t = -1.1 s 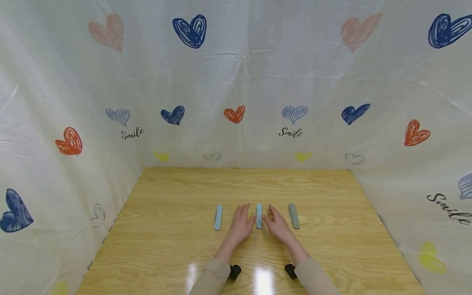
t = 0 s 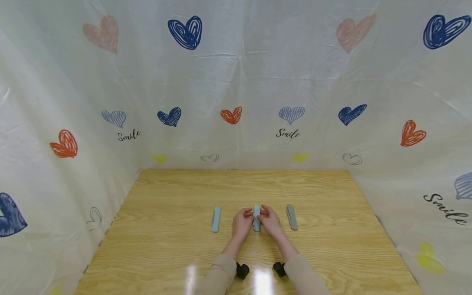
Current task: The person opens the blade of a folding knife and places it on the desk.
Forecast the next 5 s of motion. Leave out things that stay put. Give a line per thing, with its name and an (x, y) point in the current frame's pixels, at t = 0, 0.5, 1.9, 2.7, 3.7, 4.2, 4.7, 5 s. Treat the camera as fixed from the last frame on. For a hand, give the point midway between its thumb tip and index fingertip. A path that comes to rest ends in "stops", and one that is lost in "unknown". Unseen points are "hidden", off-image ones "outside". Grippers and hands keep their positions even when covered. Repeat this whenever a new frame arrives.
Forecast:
left hand: (252, 215) (253, 216) (252, 222) (251, 219) (247, 218) (243, 218) stops

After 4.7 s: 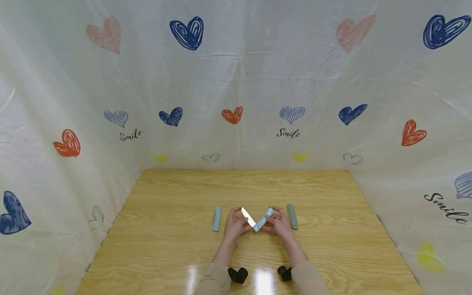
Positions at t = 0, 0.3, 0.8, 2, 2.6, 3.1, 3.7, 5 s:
light blue folding knife: (260, 225) (260, 223) (260, 219) (257, 214) (257, 212) (258, 213) (257, 210) (252, 205)
left hand: (243, 216) (242, 214) (241, 212) (236, 211) (235, 213) (235, 214) (235, 213) (231, 209)

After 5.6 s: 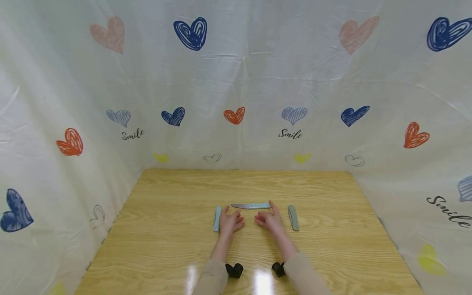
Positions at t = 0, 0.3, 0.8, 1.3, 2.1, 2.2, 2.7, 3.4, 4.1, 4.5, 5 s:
light blue folding knife: (217, 219) (217, 219) (217, 219) (217, 219) (235, 223) (240, 223) (251, 228) (256, 228) stops
left hand: (230, 210) (224, 212) (204, 217) (206, 219) (227, 222) (232, 223) (246, 222) (251, 223) (251, 223) (249, 223) (247, 223)
right hand: (263, 210) (246, 213) (226, 218) (221, 220) (236, 217) (239, 218) (250, 220) stops

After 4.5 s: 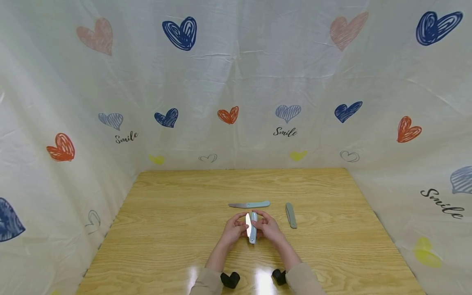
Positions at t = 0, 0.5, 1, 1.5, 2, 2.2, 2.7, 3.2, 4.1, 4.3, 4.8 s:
left hand: (246, 222) (244, 222) (242, 222) (241, 223) (238, 222) (237, 221) (234, 221) (232, 220) (230, 222) stops
right hand: (250, 219) (250, 218) (251, 219) (253, 220) (257, 220) (258, 220) (260, 219) (263, 218) (266, 218) stops

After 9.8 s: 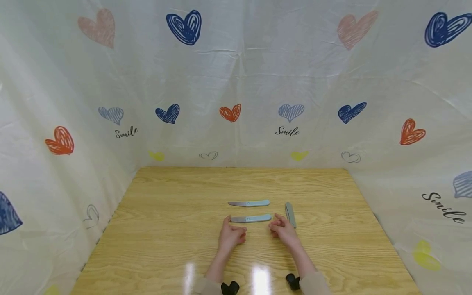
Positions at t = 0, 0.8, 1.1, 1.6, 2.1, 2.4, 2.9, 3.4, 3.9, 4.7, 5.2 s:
grey-green folding knife: (291, 215) (291, 215) (291, 215) (291, 216) (289, 215) (284, 215) (272, 224) (258, 239) stops
left hand: (236, 225) (282, 218) (286, 215) (286, 216) (284, 214) (280, 211) (269, 217) (255, 231) (251, 234) (246, 231) (244, 228)
right hand: (272, 222) (306, 212) (302, 212) (298, 215) (294, 216) (287, 214) (273, 214) (255, 226) (250, 229) (254, 227) (258, 225)

